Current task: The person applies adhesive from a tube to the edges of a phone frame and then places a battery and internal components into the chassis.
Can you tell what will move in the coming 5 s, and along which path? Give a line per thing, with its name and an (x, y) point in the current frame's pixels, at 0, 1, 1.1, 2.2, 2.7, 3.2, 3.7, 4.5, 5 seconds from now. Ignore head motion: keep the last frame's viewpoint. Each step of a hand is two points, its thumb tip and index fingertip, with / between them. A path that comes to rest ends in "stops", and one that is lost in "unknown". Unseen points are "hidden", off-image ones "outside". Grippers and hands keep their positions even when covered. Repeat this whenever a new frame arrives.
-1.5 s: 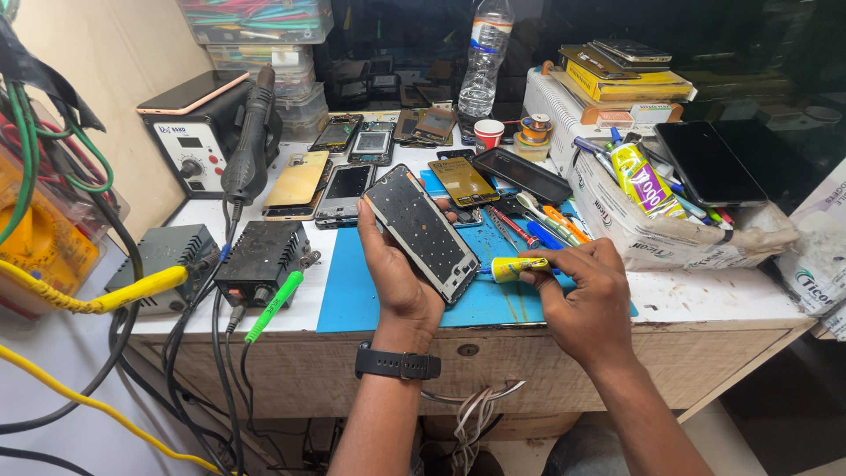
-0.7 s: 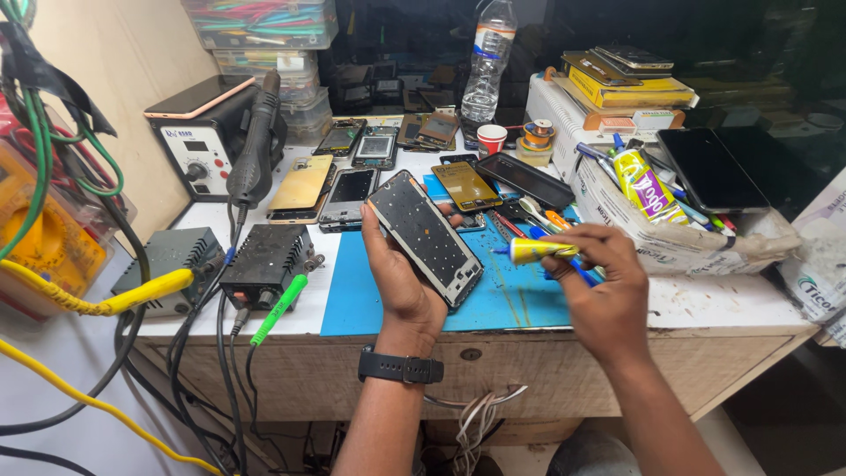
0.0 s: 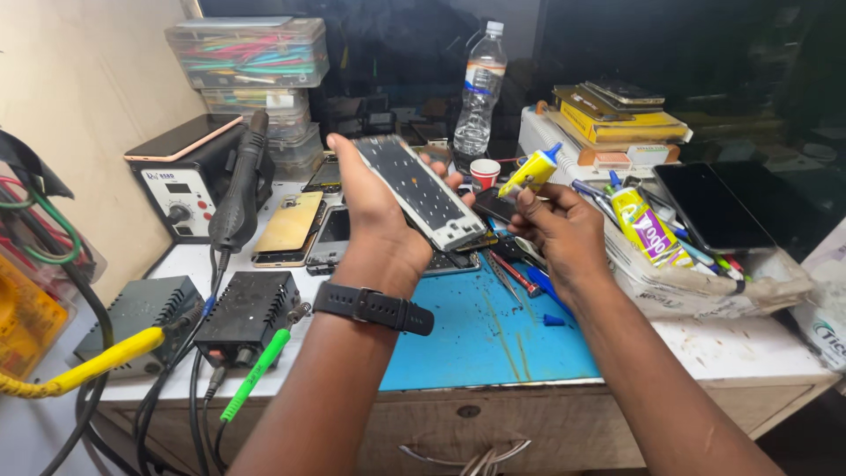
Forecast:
phone chassis with battery: (418, 192) (417, 232) (418, 233) (425, 232) stops
small yellow adhesive tube: (529, 176) (446, 187) (447, 190) (470, 192) (470, 192) (471, 193) (471, 197) (467, 202) (469, 206)
small blue tube cap: (554, 320) (554, 320) (549, 306) (507, 174) (506, 174) (506, 176) (505, 180) (494, 196) (494, 201)
left hand: (324, 140)/(421, 155) (343, 188)/(417, 184) (342, 185)/(426, 187) (358, 181)/(434, 186) (361, 181)/(433, 185) (360, 183)/(431, 186) (365, 182)/(432, 187) (375, 179)/(437, 187) (375, 180)/(436, 185)
right hand: (525, 196)/(521, 193) (534, 282)/(539, 267) (541, 320)/(548, 300) (531, 158)/(515, 178) (525, 158)/(513, 179) (524, 159)/(509, 180) (518, 165)/(510, 181) (503, 179)/(503, 213) (500, 187)/(505, 220)

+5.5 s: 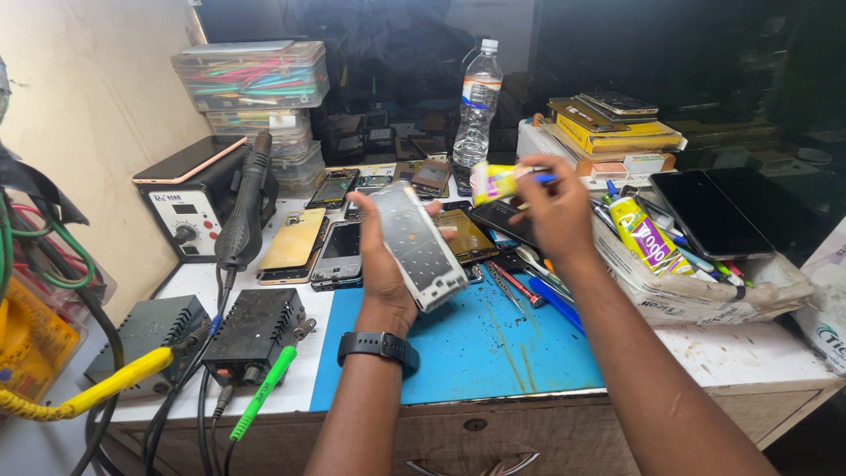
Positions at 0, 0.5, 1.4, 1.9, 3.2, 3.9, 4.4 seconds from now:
phone chassis with battery: (416, 245) (380, 246) (393, 242) (425, 245) (435, 221) (384, 180) (369, 179)
small yellow adhesive tube: (501, 181) (550, 184) (563, 243) stops
small blue tube cap: (543, 178) (567, 155) hidden hidden hidden hidden hidden
replacement screen with yellow backing: (465, 237) (465, 237) (465, 237) (465, 237) (465, 237) (465, 237) (421, 222)
left hand: (350, 200)/(409, 193) (295, 222)/(363, 200) (302, 216)/(383, 191) (347, 204)/(431, 195) (396, 207)/(446, 205) (341, 163)/(391, 168) (320, 168)/(379, 163)
right hand: (520, 178)/(524, 166) (556, 181)/(573, 154) (467, 245)/(459, 224) (449, 272)/(457, 225) (500, 225)/(481, 212) (495, 224)/(489, 226) (432, 247)/(464, 223)

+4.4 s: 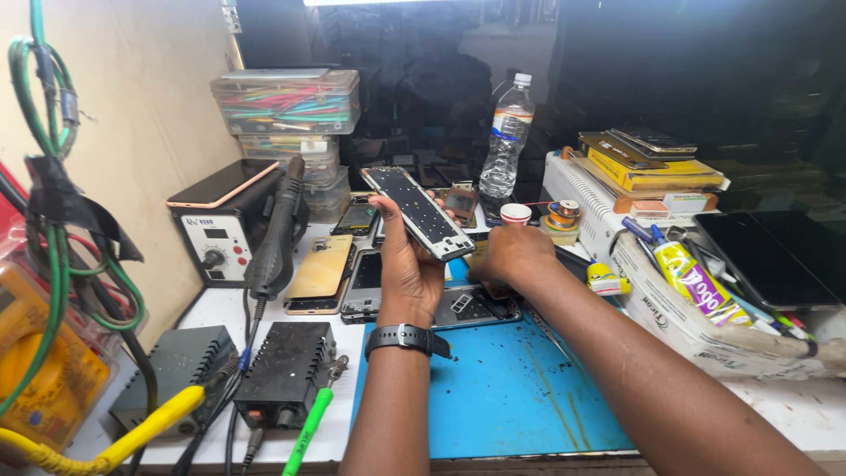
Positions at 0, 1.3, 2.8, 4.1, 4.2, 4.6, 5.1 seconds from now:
phone chassis with battery: (418, 213) (411, 218) (432, 230) (433, 235) (433, 235) (432, 235) (426, 233)
replacement screen with yellow backing: (481, 264) hidden (479, 242) (479, 258) (480, 259) (483, 264) (477, 257)
clear protective film: hidden hidden hidden hidden hidden (486, 243) (531, 230)
left hand: (371, 201)/(427, 196) (353, 198)/(422, 194) (381, 201)/(437, 188) (389, 203)/(435, 193) (389, 201)/(437, 193) (387, 201)/(442, 195) (377, 206)/(438, 195)
right hand: (471, 281)/(503, 257) (513, 231)/(528, 247) (473, 281)/(467, 267) (477, 264)/(480, 260) (483, 257)/(484, 256) (503, 234)/(494, 243) (566, 214)/(558, 219)

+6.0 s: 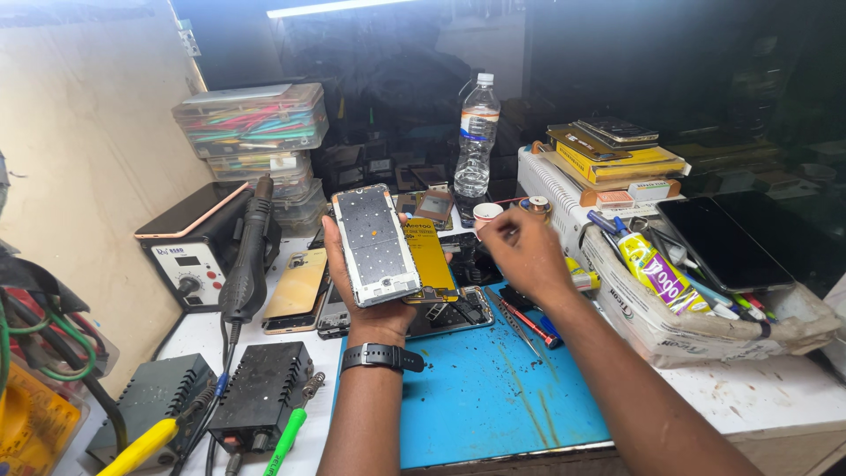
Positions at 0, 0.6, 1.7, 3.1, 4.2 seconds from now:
phone chassis with battery: (375, 245) (378, 242) (384, 243) (396, 236) (424, 234)
replacement screen with yellow backing: (427, 260) (466, 222) (460, 213) (486, 204) (440, 226)
left hand: (319, 223)/(379, 199) (322, 219)/(389, 204) (330, 211)/(401, 201) (348, 207)/(406, 205) (390, 208)/(444, 210)
right hand: (480, 234)/(495, 237) (476, 229)/(467, 230) (472, 243)/(460, 200) (502, 210)/(489, 200) (460, 240)/(451, 204)

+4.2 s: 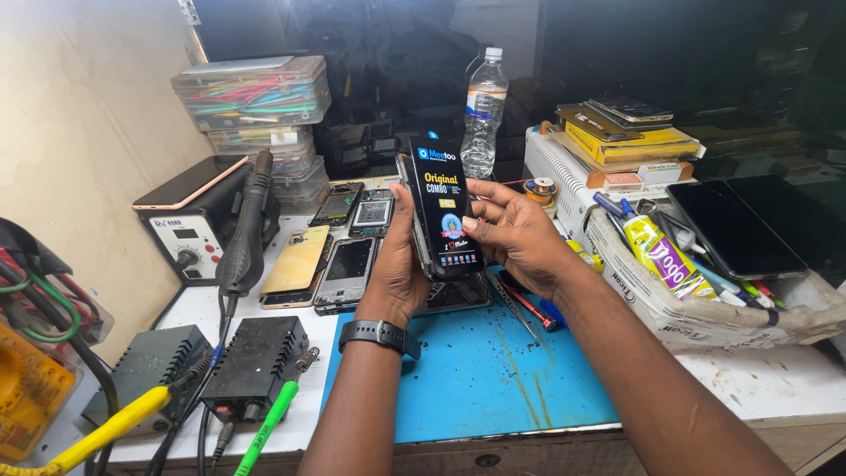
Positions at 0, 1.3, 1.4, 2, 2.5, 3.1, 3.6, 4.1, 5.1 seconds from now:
phone chassis with battery: (428, 216) (436, 217) (437, 216) (436, 221) (433, 222) (423, 219) (472, 197) (470, 235) (469, 240)
replacement screen with yellow backing: (446, 208) (444, 214) (445, 213) (445, 218) (441, 218) (423, 213) (473, 188) hidden hidden
left hand: (394, 187)/(449, 192) (403, 189)/(453, 198) (403, 188)/(456, 199) (405, 192)/(460, 208) (404, 191)/(462, 208) (357, 191)/(437, 192) (387, 196)/(467, 246) (421, 194)/(432, 191) (427, 200)/(429, 190)
right hand: (465, 223)/(457, 186) (463, 228)/(458, 191) (464, 228)/(458, 191) (461, 238)/(459, 196) (454, 244)/(456, 198) (475, 246)/(447, 194) (476, 206)/(474, 186) (467, 212)/(456, 208) (463, 219)/(454, 214)

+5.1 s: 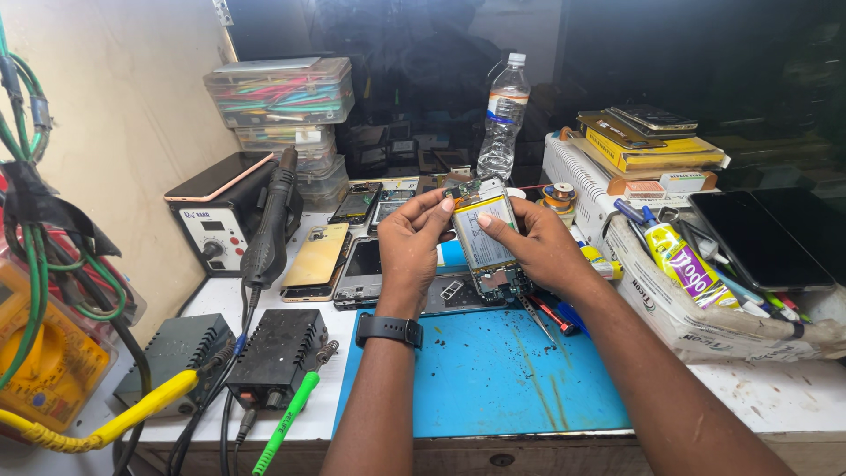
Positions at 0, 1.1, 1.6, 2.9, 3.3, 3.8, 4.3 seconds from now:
phone chassis with battery: (489, 242) (488, 244) (489, 244) (499, 207) (455, 245) stops
left hand: (450, 200)/(451, 192) (447, 201)/(449, 196) (447, 201)/(450, 195) (452, 215)/(448, 206) (437, 205)/(436, 202) (445, 206)/(424, 188) (446, 205)/(424, 183)
right hand: (484, 221)/(475, 216) (484, 224)/(474, 221) (484, 226)/(474, 223) (518, 200)/(520, 196) (471, 256)/(465, 241) stops

